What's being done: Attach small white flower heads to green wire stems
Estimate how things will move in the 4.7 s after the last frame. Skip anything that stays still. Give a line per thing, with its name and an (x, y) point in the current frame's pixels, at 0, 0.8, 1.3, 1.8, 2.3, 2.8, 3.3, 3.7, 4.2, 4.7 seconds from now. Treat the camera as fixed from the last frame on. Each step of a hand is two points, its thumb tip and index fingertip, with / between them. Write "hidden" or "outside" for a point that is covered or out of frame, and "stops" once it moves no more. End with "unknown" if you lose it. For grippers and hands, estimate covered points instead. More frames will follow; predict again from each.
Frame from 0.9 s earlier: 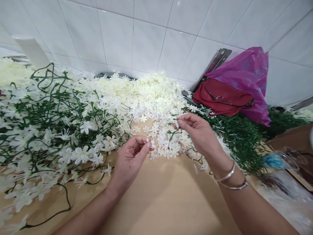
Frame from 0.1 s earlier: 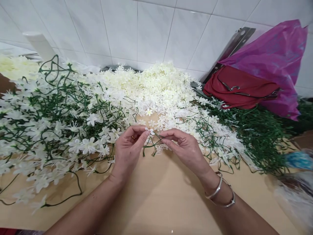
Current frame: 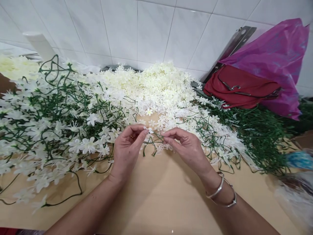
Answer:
green wire stem: (160, 138) (182, 120) (166, 131) (169, 154) (168, 148) (171, 140) (172, 133) (167, 134) (169, 138) (167, 137)
small white flower head: (150, 131) (150, 131) (161, 139) (152, 132) (148, 133) (153, 133) (152, 132) (152, 132) (160, 135) (160, 133)
left hand: (149, 130)/(146, 130) (147, 131)/(146, 132) (159, 139)/(158, 140) (153, 131)/(149, 131) (148, 131)/(147, 129) (155, 132)/(149, 132) (154, 132)/(149, 132) (154, 132)/(150, 132) (161, 136)/(158, 135) (160, 136)/(158, 136)
right hand: (164, 138)/(162, 137) (186, 122)/(190, 122) (164, 136)/(167, 136) (167, 136)/(163, 143) (163, 143)/(160, 142) (164, 139)/(164, 141) (172, 132)/(170, 133) (169, 133)/(176, 132) (165, 137)/(169, 138) (163, 136)/(167, 137)

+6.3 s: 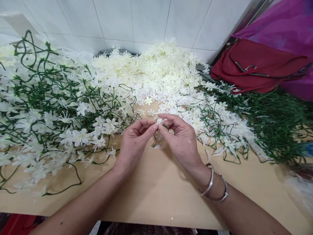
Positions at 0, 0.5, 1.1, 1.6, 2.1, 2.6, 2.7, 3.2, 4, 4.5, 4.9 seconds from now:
green wire stem: (166, 127) (169, 134) (169, 134) hidden hidden hidden hidden hidden hidden hidden hidden
green wire stem: (155, 140) (155, 140) (155, 140) (155, 139) (156, 138) (152, 154) (153, 155) (151, 157) stops
small white flower head: (160, 121) (157, 122) (175, 116) (183, 114) (180, 118) (163, 133) (162, 134) (156, 137) (156, 136) stops
left hand: (160, 125)/(156, 124) (156, 124)/(151, 123) (156, 128)/(159, 123) (168, 126)/(164, 125) (156, 121)/(162, 119) (153, 138)/(154, 138) (153, 138)/(155, 139) (152, 139)/(152, 142) (153, 137)/(154, 140) stops
right hand: (159, 126)/(159, 117) (168, 119)/(171, 107) (174, 116)/(179, 118) (181, 114)/(185, 111) (181, 119)/(180, 119) (162, 133)/(162, 133) (161, 134)/(162, 134) (155, 137)/(158, 137) (156, 135)/(158, 135) stops

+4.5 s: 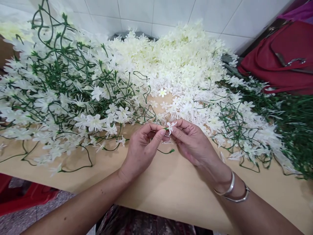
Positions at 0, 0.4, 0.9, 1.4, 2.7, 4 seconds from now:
green wire stem: (161, 150) (162, 151) (160, 152) (159, 153) (166, 159) (164, 155)
small white flower head: (170, 128) (171, 128) (168, 130) (166, 131) (182, 140) (185, 153)
left hand: (165, 130)/(165, 133) (168, 131)/(166, 133) (166, 132)/(166, 134) (164, 133)/(164, 137) (169, 141)/(176, 140) (166, 127)/(159, 125)
right hand: (170, 129)/(172, 129) (170, 128)/(172, 130) (168, 131)/(170, 131) (166, 132)/(169, 132) (182, 121)/(183, 122) (171, 131)/(174, 132)

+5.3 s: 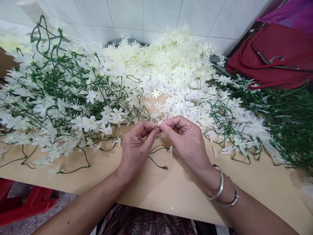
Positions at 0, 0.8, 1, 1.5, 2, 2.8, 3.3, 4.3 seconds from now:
green wire stem: (154, 152) (151, 153) (150, 152) (150, 152) (150, 152) (151, 152) (152, 152) (163, 150)
small white flower head: (171, 150) (170, 149) (168, 148) (169, 148) (169, 148) (170, 149) (171, 149) (178, 156)
small white flower head: (160, 123) (162, 124) (162, 124) (161, 123) (161, 124) (162, 122) (163, 122) (179, 119)
left hand: (160, 130)/(158, 130) (157, 128)/(158, 126) (157, 128)/(158, 126) (154, 127)/(156, 126) (156, 128)/(158, 126) (157, 128)/(159, 126) (158, 127)/(160, 125) (162, 133)/(162, 138)
right hand: (160, 125)/(162, 128) (159, 126)/(163, 125) (158, 126)/(163, 124) (159, 125)/(162, 119) (159, 125)/(163, 125) (160, 124)/(162, 117) (163, 121)/(166, 121) (181, 119)/(179, 117)

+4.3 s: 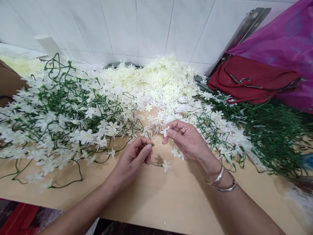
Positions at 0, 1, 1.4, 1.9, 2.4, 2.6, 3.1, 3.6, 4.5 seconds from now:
green wire stem: (153, 160) (151, 153) (150, 153) (151, 155) (151, 155) (151, 154) (148, 158) (151, 159) hidden
small white flower head: (166, 166) (158, 154) (158, 154) (161, 152) (161, 152) (160, 152) (157, 160) (160, 158) hidden
small white flower head: (165, 131) (152, 143) (150, 143) (152, 142) (150, 142) (150, 140) (152, 141) (152, 145) hidden
left hand: (151, 144)/(153, 149) (150, 144)/(150, 149) (149, 144)/(150, 149) (150, 144)/(151, 146) (149, 143)/(150, 148) (149, 142)/(150, 146) (148, 144)/(149, 146) (150, 147)/(150, 150) (130, 138)/(131, 122)
right hand: (166, 131)/(166, 130) (151, 142)/(152, 144) (149, 141)/(151, 143) (151, 141)/(153, 143) (147, 140)/(151, 142) (149, 139)/(150, 139) (152, 139)/(151, 139) (150, 145)/(156, 147) (177, 139)/(173, 140)

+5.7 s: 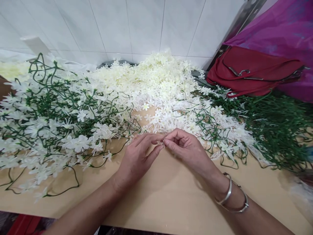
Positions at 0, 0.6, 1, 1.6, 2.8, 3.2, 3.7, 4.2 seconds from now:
small white flower head: hidden hidden hidden hidden (168, 135) (172, 138) (177, 131) (177, 131)
green wire stem: (145, 140) (145, 140) (145, 140) (145, 140) (145, 140) (145, 140) (145, 140) (156, 154)
left hand: (159, 145)/(163, 140) (144, 133)/(147, 128) (155, 142)/(161, 138) (173, 150)/(173, 153) (166, 136)/(167, 134) (165, 141)/(171, 138) (145, 134)/(153, 136) (158, 139)/(157, 143)
right hand: (164, 140)/(167, 143) (174, 135)/(169, 137) (186, 126)/(183, 126) (187, 125)/(182, 125) (171, 139)/(173, 142) (172, 137)/(173, 128) (177, 129)/(181, 131) (177, 130)/(179, 131)

